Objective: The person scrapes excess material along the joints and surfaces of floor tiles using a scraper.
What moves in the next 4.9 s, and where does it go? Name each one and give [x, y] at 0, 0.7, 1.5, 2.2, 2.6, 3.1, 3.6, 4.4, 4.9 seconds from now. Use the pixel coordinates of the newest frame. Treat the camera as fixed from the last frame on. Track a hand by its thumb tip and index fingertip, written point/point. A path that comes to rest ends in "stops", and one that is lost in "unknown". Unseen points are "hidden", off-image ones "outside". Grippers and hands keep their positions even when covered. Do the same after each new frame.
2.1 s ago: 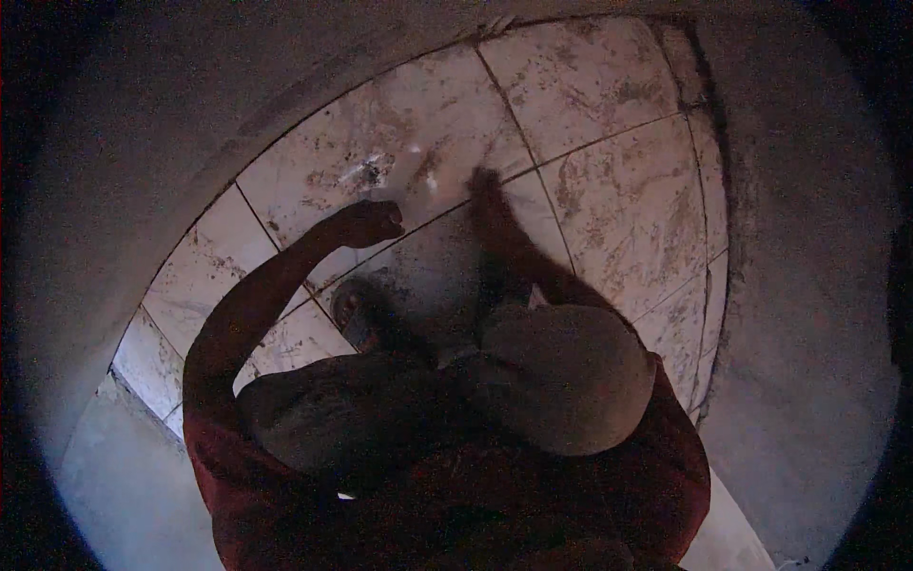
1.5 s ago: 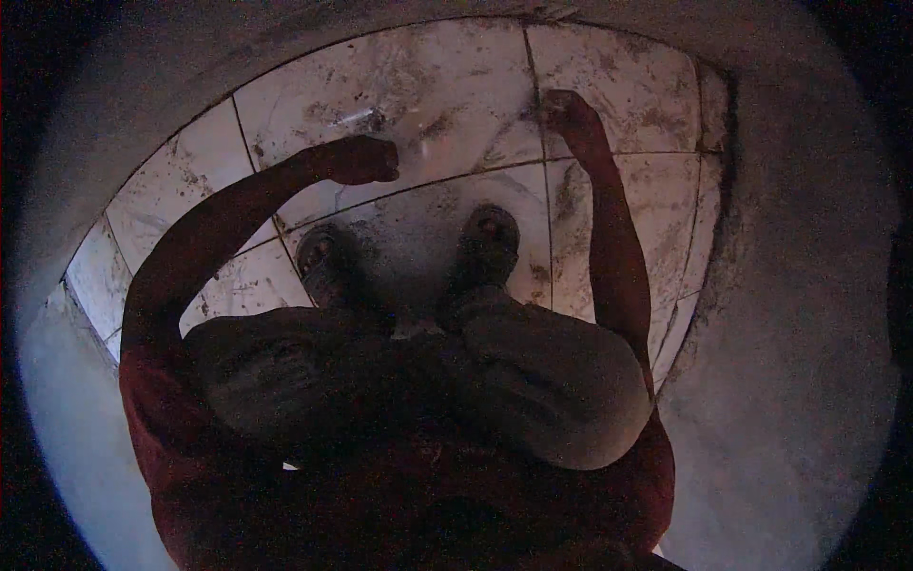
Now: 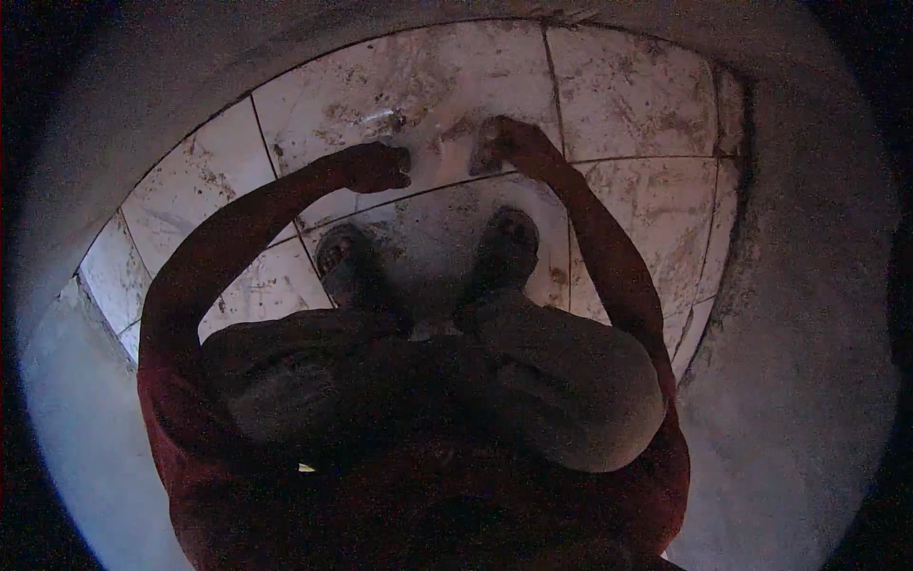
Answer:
small metal scraper: [486, 147] [504, 135] [576, 147] [525, 187] [542, 202] [560, 190] [553, 196] [553, 185] [526, 189]
right hand: [498, 139]/[499, 122] [506, 135]/[506, 112] [582, 139]/[577, 123] [528, 200]/[527, 179] [542, 217]/[539, 191] [566, 201]/[557, 178] [562, 211]/[555, 186] [544, 198]/[552, 178] [519, 205]/[526, 180]

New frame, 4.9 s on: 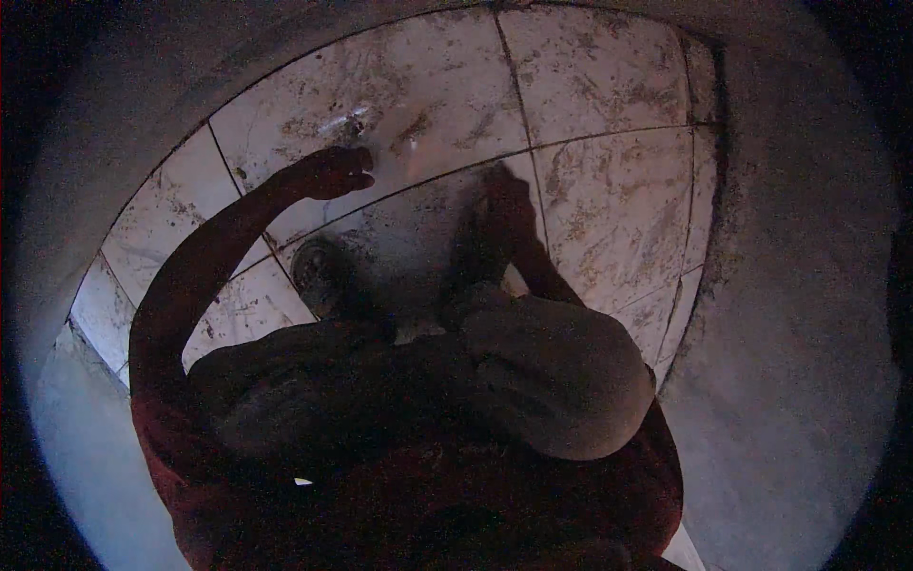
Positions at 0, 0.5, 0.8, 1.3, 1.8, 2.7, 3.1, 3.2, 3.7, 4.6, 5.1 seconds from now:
small metal scraper: [492, 178] [474, 196] [478, 181] [486, 179] [492, 178] [429, 210] [416, 203] [403, 221] [391, 229] [591, 168] [559, 161]
right hand: [487, 195]/[492, 169] [482, 205]/[471, 187] [481, 194]/[468, 176] [492, 194]/[481, 167] [501, 191]/[488, 171] [440, 224]/[428, 208] [418, 235]/[408, 221] [414, 238]/[405, 223] [396, 246]/[388, 234] [590, 170]/[592, 156] [557, 164]/[558, 154]

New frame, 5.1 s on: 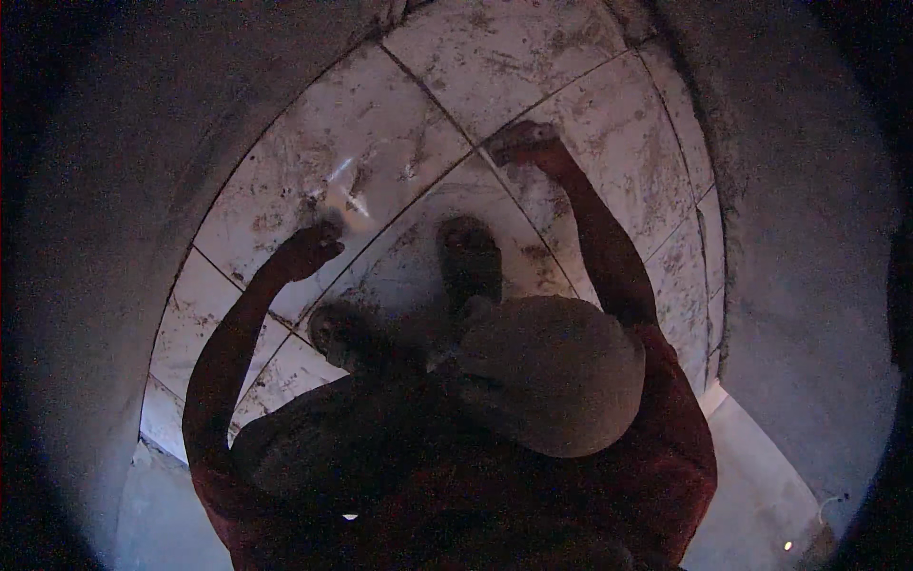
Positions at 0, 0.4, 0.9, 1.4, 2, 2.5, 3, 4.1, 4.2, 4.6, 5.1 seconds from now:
small metal scraper: [511, 144] [496, 144] [500, 149] [517, 173] [535, 182] [531, 206] [562, 217] [580, 247] [594, 238] [450, 197] [466, 176]
left hand: [341, 247]/[335, 232] [337, 246]/[334, 229] [340, 246]/[335, 230] [340, 250]/[334, 236] [337, 255]/[332, 236] [334, 256]/[329, 242] stops
right hand: [509, 148]/[508, 138] [508, 143]/[502, 140] [505, 153]/[500, 141] [523, 167]/[513, 154] [535, 190]/[526, 182] [552, 208]/[542, 194] [560, 227]/[555, 214] [585, 250]/[582, 238] [580, 242]/[581, 229] [455, 216]/[451, 192] [459, 193]/[463, 175]

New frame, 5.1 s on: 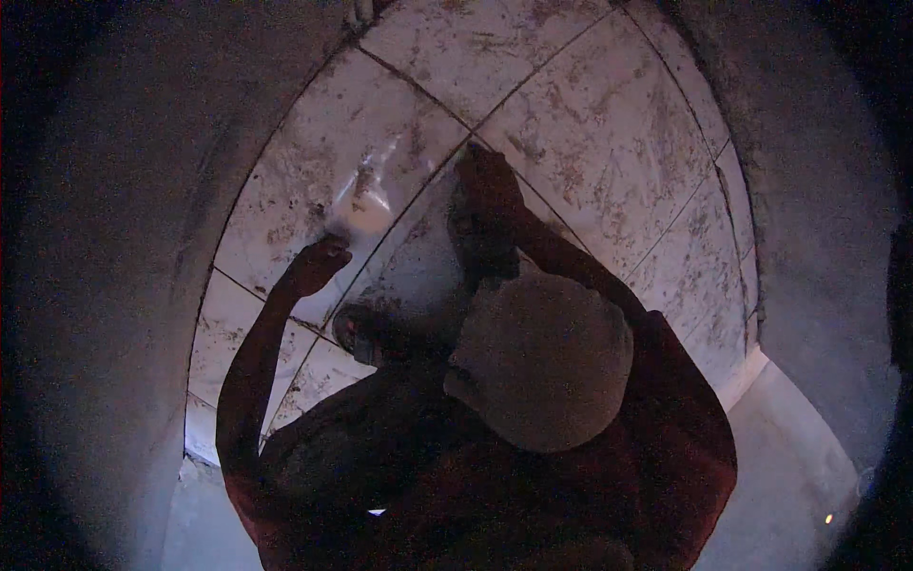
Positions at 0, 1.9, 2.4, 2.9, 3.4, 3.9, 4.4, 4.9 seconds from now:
small metal scraper: [469, 160] [494, 179] [476, 156] [455, 122] [447, 97] [449, 131] [439, 144] [433, 140]
left hand: [344, 256]/[346, 249] [350, 254]/[347, 242] [352, 254]/[345, 241] [365, 241]/[360, 229] [359, 255]/[353, 243] [357, 250]/[352, 243] [360, 255]/[358, 245] [354, 255]/[349, 246]
right hand: [466, 177]/[466, 159] [496, 198]/[488, 176] [482, 169]/[473, 150] [447, 131]/[444, 110] [442, 127]/[450, 107] [441, 144]/[443, 128] [437, 150]/[431, 137] [440, 145]/[436, 133]

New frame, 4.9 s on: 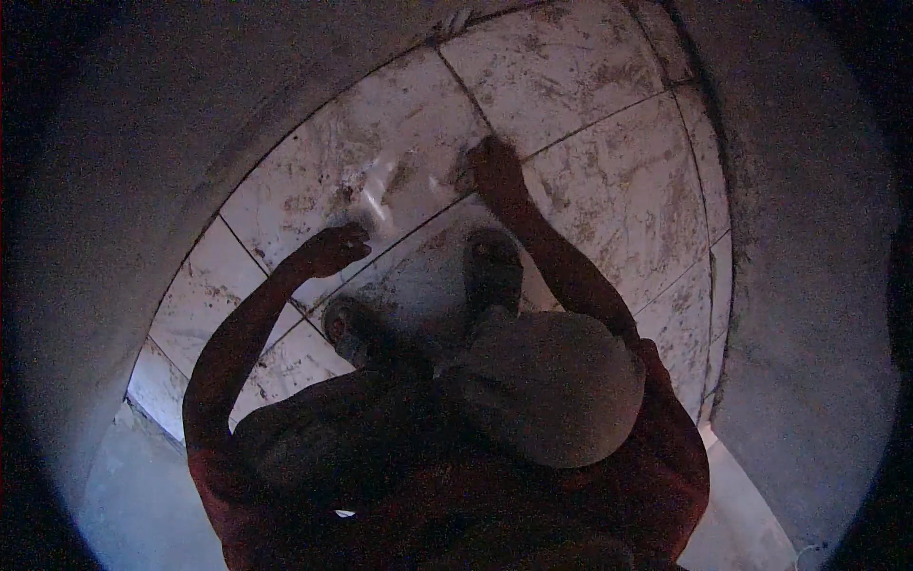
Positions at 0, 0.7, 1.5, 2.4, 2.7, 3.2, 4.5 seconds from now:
small metal scraper: [472, 163] [481, 142] [464, 152] [437, 114] [448, 131] [445, 119] [388, 93]
right hand: [478, 169]/[476, 157] [457, 150]/[461, 142] [465, 156]/[468, 148] [432, 140]/[439, 135] [451, 132]/[459, 131] [437, 129]/[445, 122] [417, 82]/[414, 66]

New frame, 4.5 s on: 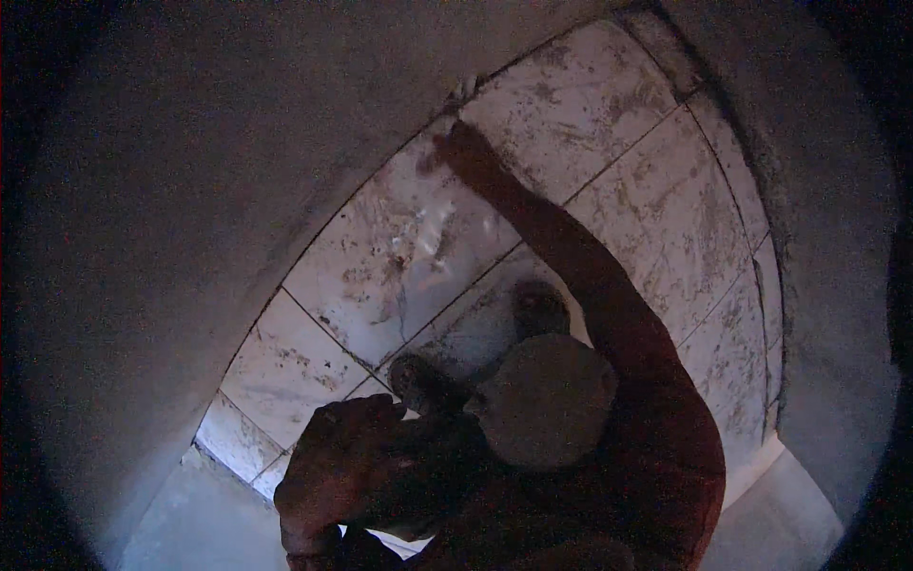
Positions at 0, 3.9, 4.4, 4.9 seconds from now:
small metal scraper: [434, 156] [369, 268] [374, 235] [418, 242]
right hand: [459, 142]/[453, 127] [355, 264]/[345, 252] [369, 226]/[366, 212] [423, 234]/[400, 221]

